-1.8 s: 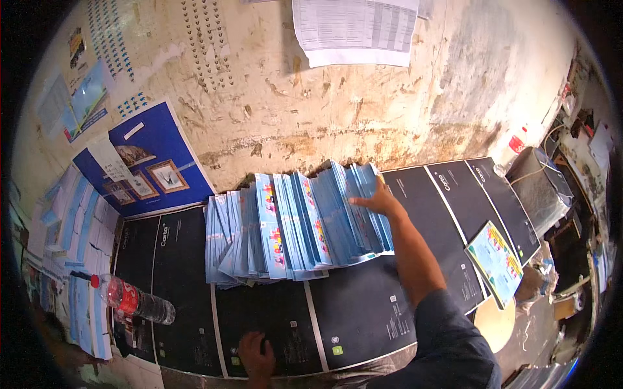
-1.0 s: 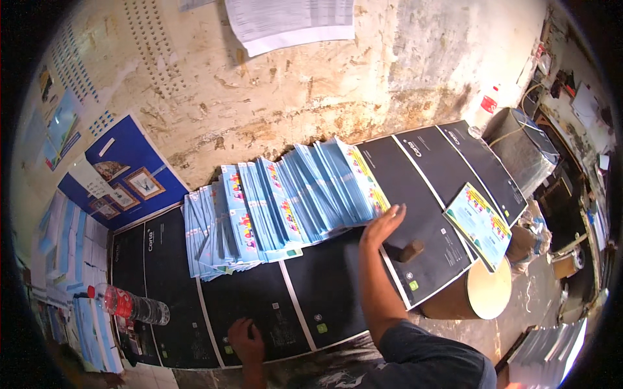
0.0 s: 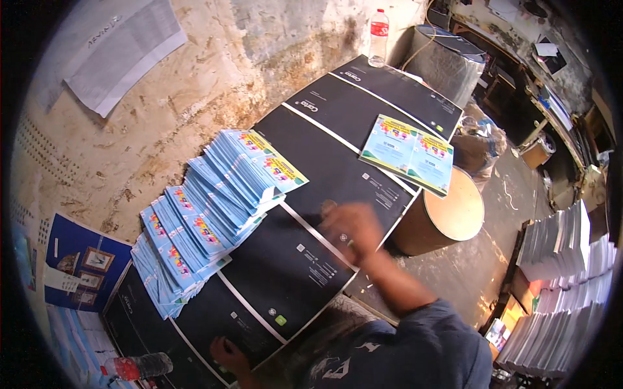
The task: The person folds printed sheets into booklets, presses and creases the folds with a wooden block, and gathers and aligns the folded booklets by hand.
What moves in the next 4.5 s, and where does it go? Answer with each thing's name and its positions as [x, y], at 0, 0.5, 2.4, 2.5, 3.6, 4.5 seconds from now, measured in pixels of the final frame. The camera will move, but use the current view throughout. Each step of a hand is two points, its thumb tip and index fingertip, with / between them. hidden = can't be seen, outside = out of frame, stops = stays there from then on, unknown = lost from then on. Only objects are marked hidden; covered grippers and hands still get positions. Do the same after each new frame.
bunch of printed booklet sheets: [408, 154] [407, 150] [231, 322] [231, 327] [286, 324] [291, 324]
left hand: [226, 343]/[222, 340] [224, 341]/[220, 339] [216, 336]/[204, 323] [221, 340]/[210, 329] [255, 347]/[257, 345] [266, 367]/[259, 355]
right hand: [324, 234]/[329, 208] [415, 183]/[421, 173] [268, 295]/[258, 287] [264, 304]/[255, 297] [325, 286]/[329, 271] [342, 292]/[330, 289]

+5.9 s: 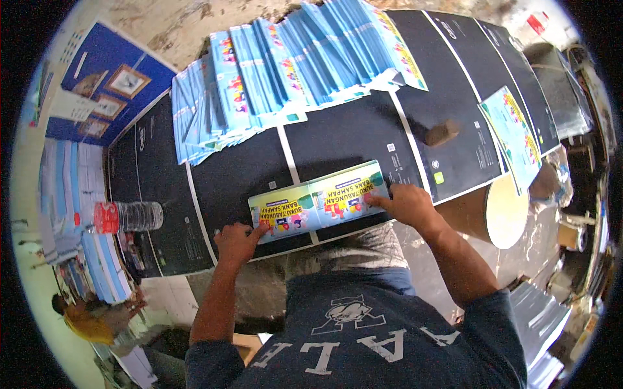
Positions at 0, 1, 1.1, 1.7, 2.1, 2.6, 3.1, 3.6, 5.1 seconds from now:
bunch of printed booklet sheets: [317, 202] [326, 202] [325, 203] [323, 200] [325, 201] [304, 214] [324, 198] [314, 207] [328, 204]
left hand: [267, 227]/[251, 241] [295, 219]/[329, 216] [293, 220]/[328, 215] [292, 221]/[320, 213] [278, 236]/[295, 219] [283, 234]/[299, 216] [288, 235]/[302, 215] [301, 216]/[289, 190] [328, 221]/[310, 187]
right hand: [368, 200]/[394, 203] [364, 201]/[394, 213] [363, 200]/[392, 211] [363, 201]/[390, 205] [295, 227]/[310, 177] [302, 252]/[316, 175] [298, 219]/[313, 172] [308, 211]/[307, 182] [330, 199]/[328, 170]

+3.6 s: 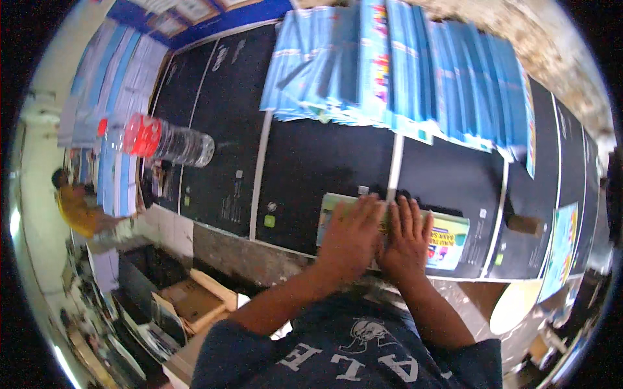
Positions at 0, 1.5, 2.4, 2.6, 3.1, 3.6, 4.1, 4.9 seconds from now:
wooden block: [525, 225] [525, 225] [525, 225] [525, 225] [443, 270] [410, 276] [373, 259] [337, 257]
left hand: [374, 234]/[376, 202] [404, 257]/[405, 215] [399, 248]/[408, 220] [397, 246]/[403, 213] [395, 243]/[402, 213] [387, 235]/[404, 218] stops
right hand: [382, 231]/[395, 202] [406, 229]/[420, 201] [429, 230]/[443, 206] [529, 218]/[538, 220] [464, 277]/[451, 274] [416, 312]/[412, 300] [343, 296]/[356, 299] [301, 281]/[320, 285]

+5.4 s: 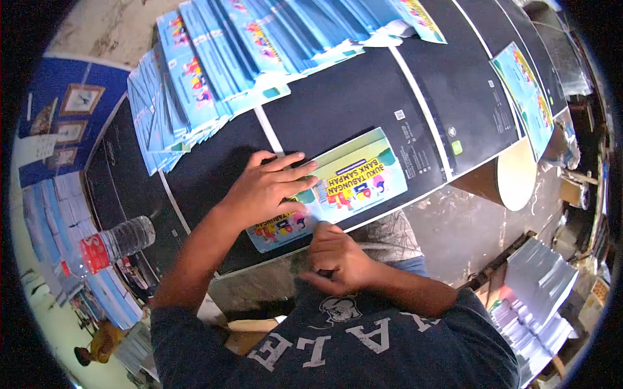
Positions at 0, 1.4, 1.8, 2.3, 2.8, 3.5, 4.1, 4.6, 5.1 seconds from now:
wooden block: [324, 234] [397, 195] [365, 207] [325, 226] [299, 241] [277, 251] [274, 261] [314, 232] [324, 231]
left hand: [304, 210]/[314, 182] [296, 210]/[312, 179] [302, 208]/[314, 178] [310, 203]/[319, 179] [309, 205]/[318, 180] [312, 202]/[320, 177] [308, 201]/[316, 177] [304, 201]/[315, 177] [308, 179]/[296, 160]
right hand: [305, 274]/[323, 271] [379, 229]/[398, 233] [350, 237]/[368, 241] [317, 254]/[329, 257] [299, 278]/[308, 277] [279, 293]/[284, 289] [262, 295]/[266, 289] [303, 259]/[315, 261] [303, 240]/[312, 240]

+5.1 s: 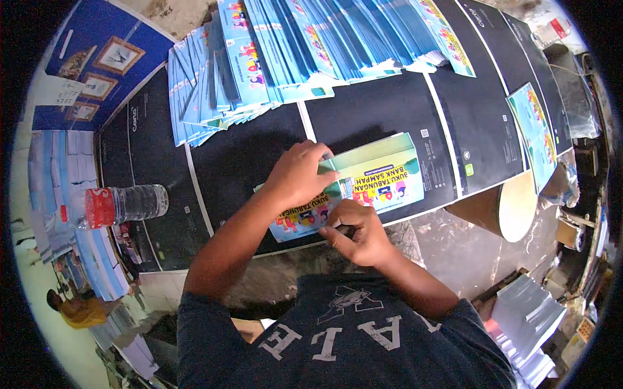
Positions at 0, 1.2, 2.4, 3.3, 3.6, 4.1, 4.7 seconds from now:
wooden block: [346, 226] [347, 222] [369, 218] [325, 222] [298, 234] [291, 242] [342, 221]
left hand: [334, 177]/[325, 159] [320, 179]/[311, 153] [331, 190]/[341, 169] [334, 190]/[341, 168] [336, 194]/[343, 169] [339, 192]/[344, 170] [290, 191]/[271, 171]
right hand: [325, 231]/[334, 232] [334, 248]/[345, 245] [378, 236]/[382, 239] [315, 249]/[326, 249] [300, 258]/[308, 260] [288, 275]/[290, 270] [327, 229]/[340, 232]

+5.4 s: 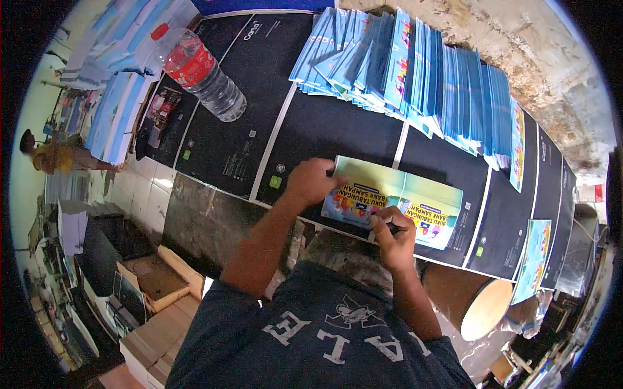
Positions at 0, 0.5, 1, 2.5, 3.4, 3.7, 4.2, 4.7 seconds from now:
wooden block: [391, 225] [391, 225] [362, 214] [379, 233] [387, 225] [400, 226] [356, 228] [421, 247]
bunch of printed booklet sheets: [395, 201] [398, 198] [394, 201] [398, 196] [391, 192] [415, 201] [399, 203] [394, 203]
left hand: [346, 180]/[330, 176] [339, 189]/[335, 172] [354, 191]/[368, 181] [348, 191]/[333, 164] [356, 190]/[350, 170] [387, 188]/[396, 167] [376, 195]/[385, 176] [365, 191]/[377, 177]
right hand: [371, 221]/[377, 227] [375, 219]/[377, 226] [356, 231]/[358, 233] [388, 225]/[374, 235] [392, 222]/[385, 209] [404, 221]/[394, 217] [348, 233]/[345, 234] [431, 248]/[410, 247]

